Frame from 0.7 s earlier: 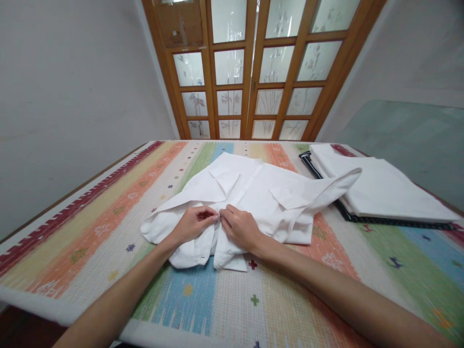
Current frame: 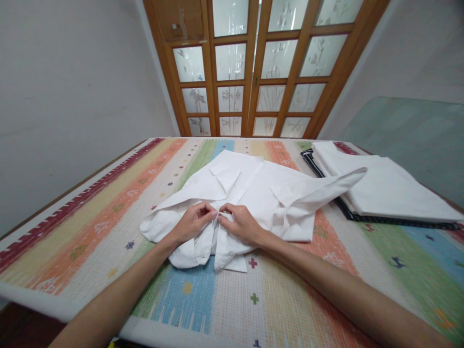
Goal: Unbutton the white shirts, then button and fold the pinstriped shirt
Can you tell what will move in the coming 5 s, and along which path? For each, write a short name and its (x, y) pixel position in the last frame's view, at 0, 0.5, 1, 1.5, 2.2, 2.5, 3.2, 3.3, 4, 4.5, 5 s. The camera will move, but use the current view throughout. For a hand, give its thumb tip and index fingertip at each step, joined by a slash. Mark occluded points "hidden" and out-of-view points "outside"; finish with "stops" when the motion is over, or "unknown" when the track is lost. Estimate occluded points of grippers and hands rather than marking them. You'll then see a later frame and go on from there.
left hand: (218, 214)/(215, 217) (220, 213)/(216, 218) (219, 215)/(217, 215) (219, 214)/(216, 217) (217, 215)/(214, 218) (218, 213)/(213, 216) (220, 214)/(213, 217) (220, 214)/(213, 217) (207, 204)/(199, 210) (214, 198)/(211, 204) (227, 200)/(225, 198)
right hand: (219, 218)/(218, 216) (218, 218)/(218, 217) (217, 218)/(218, 221) (215, 224)/(217, 225) (217, 221)/(217, 222) (216, 220)/(215, 221) (216, 221)/(217, 225) (216, 222)/(216, 225) (234, 221)/(236, 221) (234, 209)/(235, 207) (236, 209)/(234, 215)

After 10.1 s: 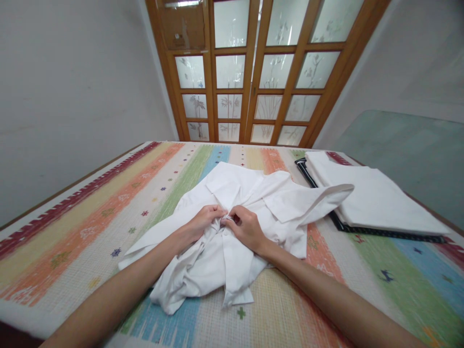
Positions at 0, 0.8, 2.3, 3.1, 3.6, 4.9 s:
left hand: (229, 214)/(221, 218) (231, 214)/(221, 219) (216, 210)/(208, 214) (238, 213)/(237, 213) (241, 208)/(240, 209) (241, 207)/(239, 210)
right hand: (225, 219)/(231, 223) (227, 221)/(227, 219) (241, 210)/(243, 205) (245, 208)/(240, 206) stops

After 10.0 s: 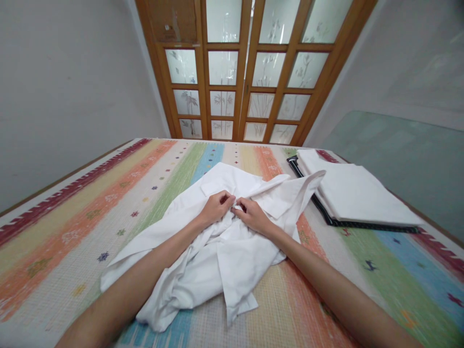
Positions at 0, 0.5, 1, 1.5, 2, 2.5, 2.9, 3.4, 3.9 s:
white button-up shirt: (223, 228) (224, 228) (223, 229) (223, 235) (217, 238) (221, 235) stops
left hand: (236, 200)/(233, 204) (240, 202)/(232, 206) (238, 199)/(232, 204) (209, 185)/(205, 192) (221, 221)/(218, 223) (234, 204)/(237, 205) (233, 198)/(234, 201) stops
right hand: (234, 210)/(235, 211) (234, 211)/(234, 212) (234, 211)/(232, 212) (257, 214)/(257, 215) (243, 202)/(237, 196) (239, 207)/(246, 211) (244, 198)/(248, 188) (233, 198)/(233, 195) (239, 195)/(236, 196)

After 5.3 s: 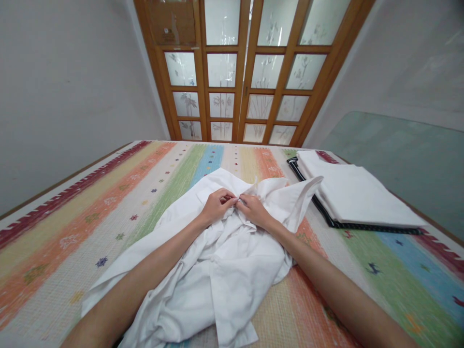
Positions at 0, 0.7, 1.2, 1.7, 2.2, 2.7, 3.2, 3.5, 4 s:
right hand: (237, 202)/(237, 208) (235, 200)/(234, 199) (234, 200)/(235, 203) (234, 202)/(234, 206) (234, 203)/(235, 207) (234, 203)/(237, 208) (234, 205)/(239, 208) (234, 205)/(239, 209) (235, 206)/(233, 209)

